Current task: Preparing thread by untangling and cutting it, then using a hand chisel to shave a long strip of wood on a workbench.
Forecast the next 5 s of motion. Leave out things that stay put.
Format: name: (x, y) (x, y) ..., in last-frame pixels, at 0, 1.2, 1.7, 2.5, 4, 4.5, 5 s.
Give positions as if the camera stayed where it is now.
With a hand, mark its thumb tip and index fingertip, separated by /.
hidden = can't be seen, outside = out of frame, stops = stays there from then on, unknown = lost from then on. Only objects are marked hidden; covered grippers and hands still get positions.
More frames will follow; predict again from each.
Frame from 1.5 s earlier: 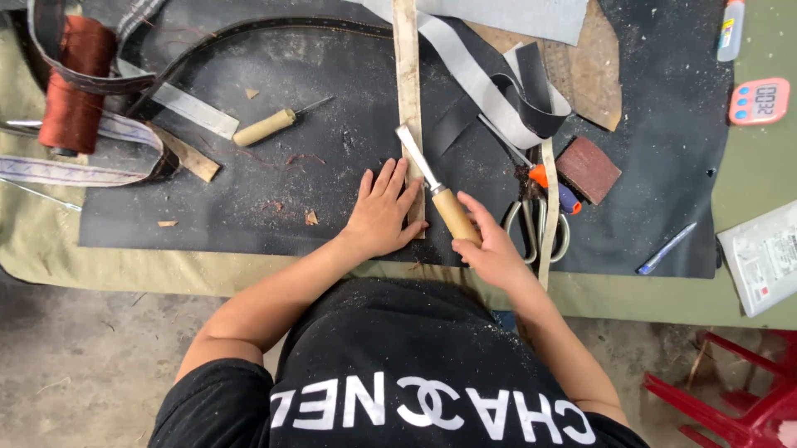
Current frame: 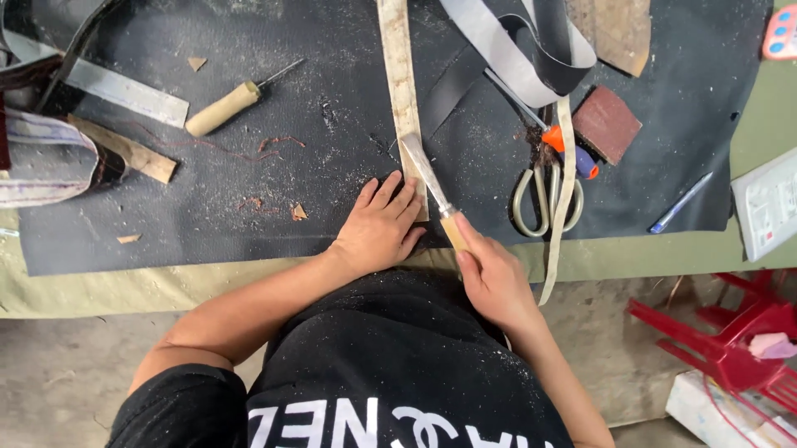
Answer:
wooden-handled chisel: (446, 209) (459, 216) (450, 205) (462, 227) (457, 184) (464, 197) (470, 213)
right hand: (461, 253)/(458, 213) (472, 260)/(470, 221) (459, 252)/(459, 209) (472, 272)/(471, 228) (470, 230)/(470, 195) (477, 241)/(476, 205) (483, 258)/(482, 221)

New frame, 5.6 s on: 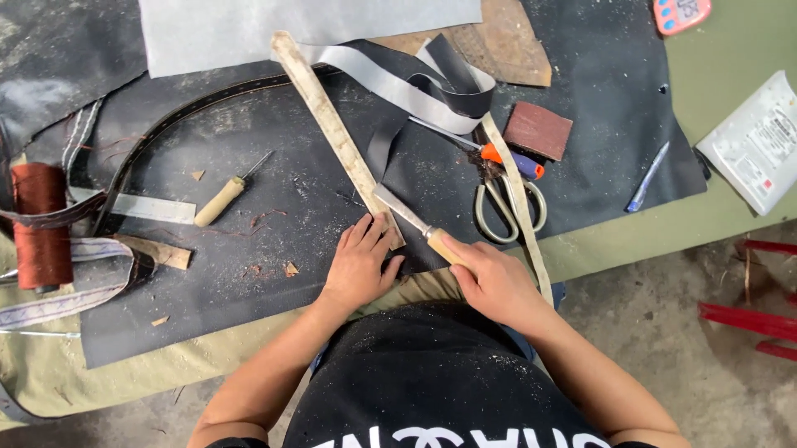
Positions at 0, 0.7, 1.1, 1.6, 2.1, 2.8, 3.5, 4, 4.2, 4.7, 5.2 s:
wooden-handled chisel: (430, 233) (431, 243) (428, 240) (423, 245) (415, 239) (419, 238) (428, 244) stops
long pale wood strip: (339, 137) (334, 139) (341, 149) (341, 153) (341, 157) (338, 150) (336, 152) (297, 164) (298, 166) stops
right hand: (455, 268)/(439, 232) (457, 280)/(442, 244) (456, 277)/(444, 246) (451, 280)/(438, 250) (444, 277)/(432, 246) (445, 272)/(431, 242) (459, 280)/(445, 248) (454, 278)/(441, 247) (455, 278)/(442, 247) (463, 282)/(449, 254) (464, 276)/(448, 247)

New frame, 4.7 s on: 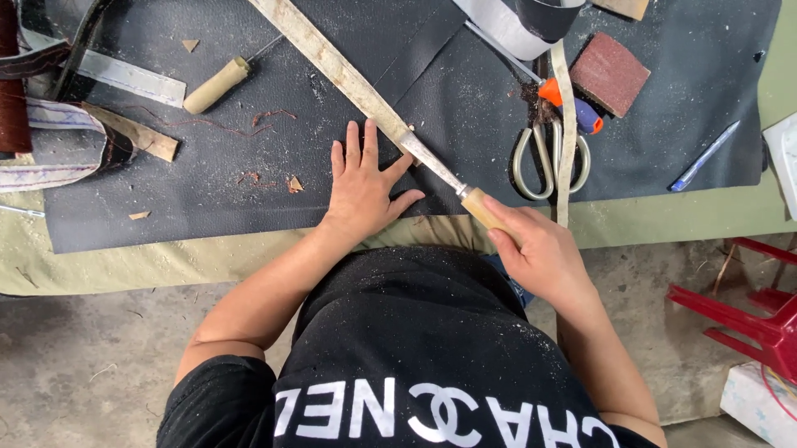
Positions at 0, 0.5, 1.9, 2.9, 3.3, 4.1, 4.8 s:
wooden-handled chisel: (463, 192) (462, 186) (462, 179) (450, 170) (432, 157) (460, 176) (462, 179)
right hand: (491, 232)/(484, 199) (494, 227)/(485, 191) (491, 215)/(479, 179) (476, 210)/(468, 176) (456, 201)/(450, 164) (488, 210)/(481, 179) (495, 216)/(486, 184)

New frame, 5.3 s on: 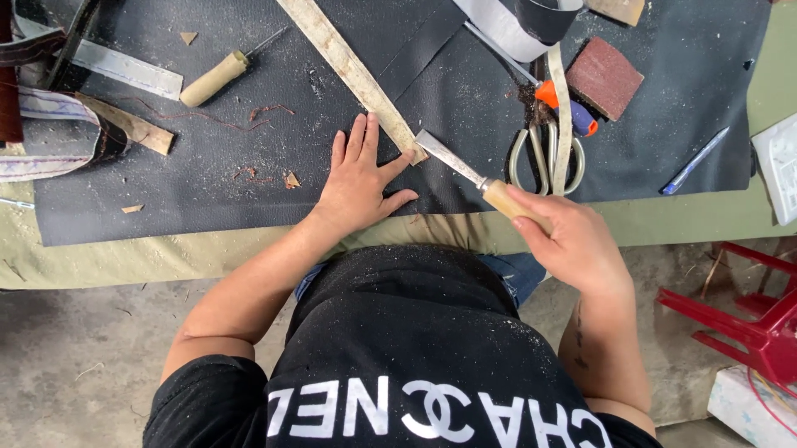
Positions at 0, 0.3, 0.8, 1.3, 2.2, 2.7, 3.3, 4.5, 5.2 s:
wooden-handled chisel: (483, 184) (473, 177) (468, 178) (472, 185) (462, 178) (462, 176) (459, 169) (470, 178) (456, 177)
right hand: (519, 217)/(507, 185) (504, 214)/(495, 182) (501, 209)/(491, 180) (506, 218)/(495, 191) (495, 209)/(482, 182) (494, 208)/(481, 179) (488, 205)/(480, 173) (504, 207)/(491, 179) (487, 209)/(475, 180)

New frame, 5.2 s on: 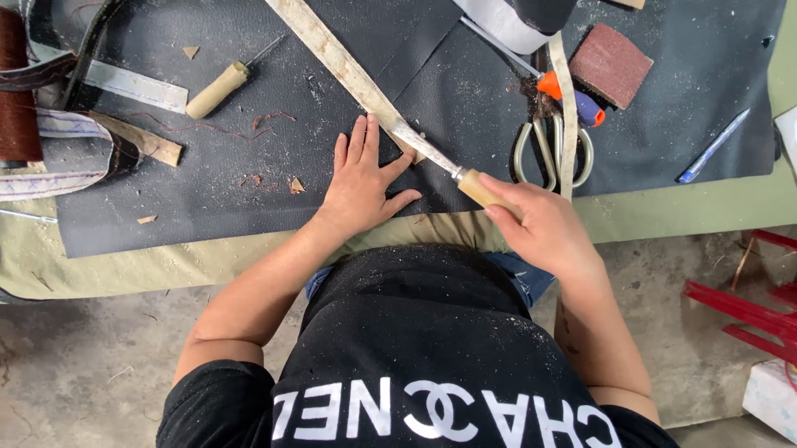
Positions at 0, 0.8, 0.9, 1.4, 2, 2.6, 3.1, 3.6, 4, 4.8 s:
long pale wood strip: (329, 53) (325, 45) (321, 43) (322, 40) (322, 46) (310, 32) (316, 36) stops
right hand: (493, 205)/(479, 176) (503, 211)/(493, 183) (499, 212)/(490, 183) (509, 209)/(493, 181) (502, 212)/(492, 185) (499, 211)/(484, 182) (498, 212)/(482, 183) (497, 206)/(478, 181) (489, 207)/(474, 177) (510, 204)/(495, 177)

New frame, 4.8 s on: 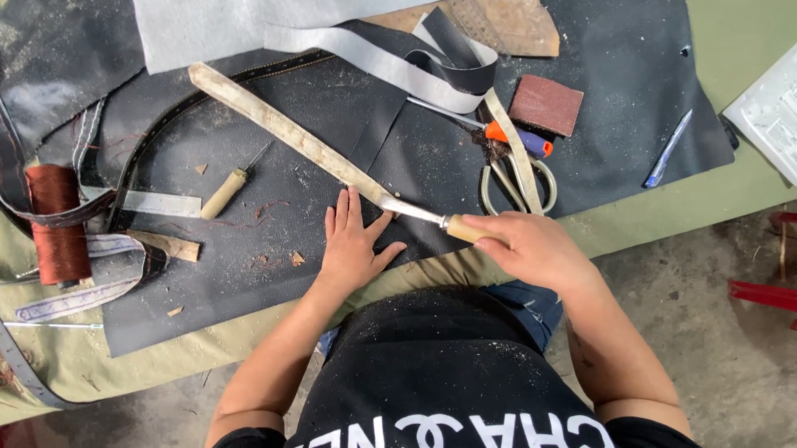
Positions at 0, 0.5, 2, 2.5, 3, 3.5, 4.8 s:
wooden-handled chisel: (445, 223) (444, 219) (450, 217) (442, 216) (429, 209) stops
right hand: (477, 239)/(461, 219) (476, 238)/(461, 216) (481, 235)/(465, 211) (471, 234)/(459, 210) (466, 224)/(457, 198) (654, 28)/(694, 9) outside

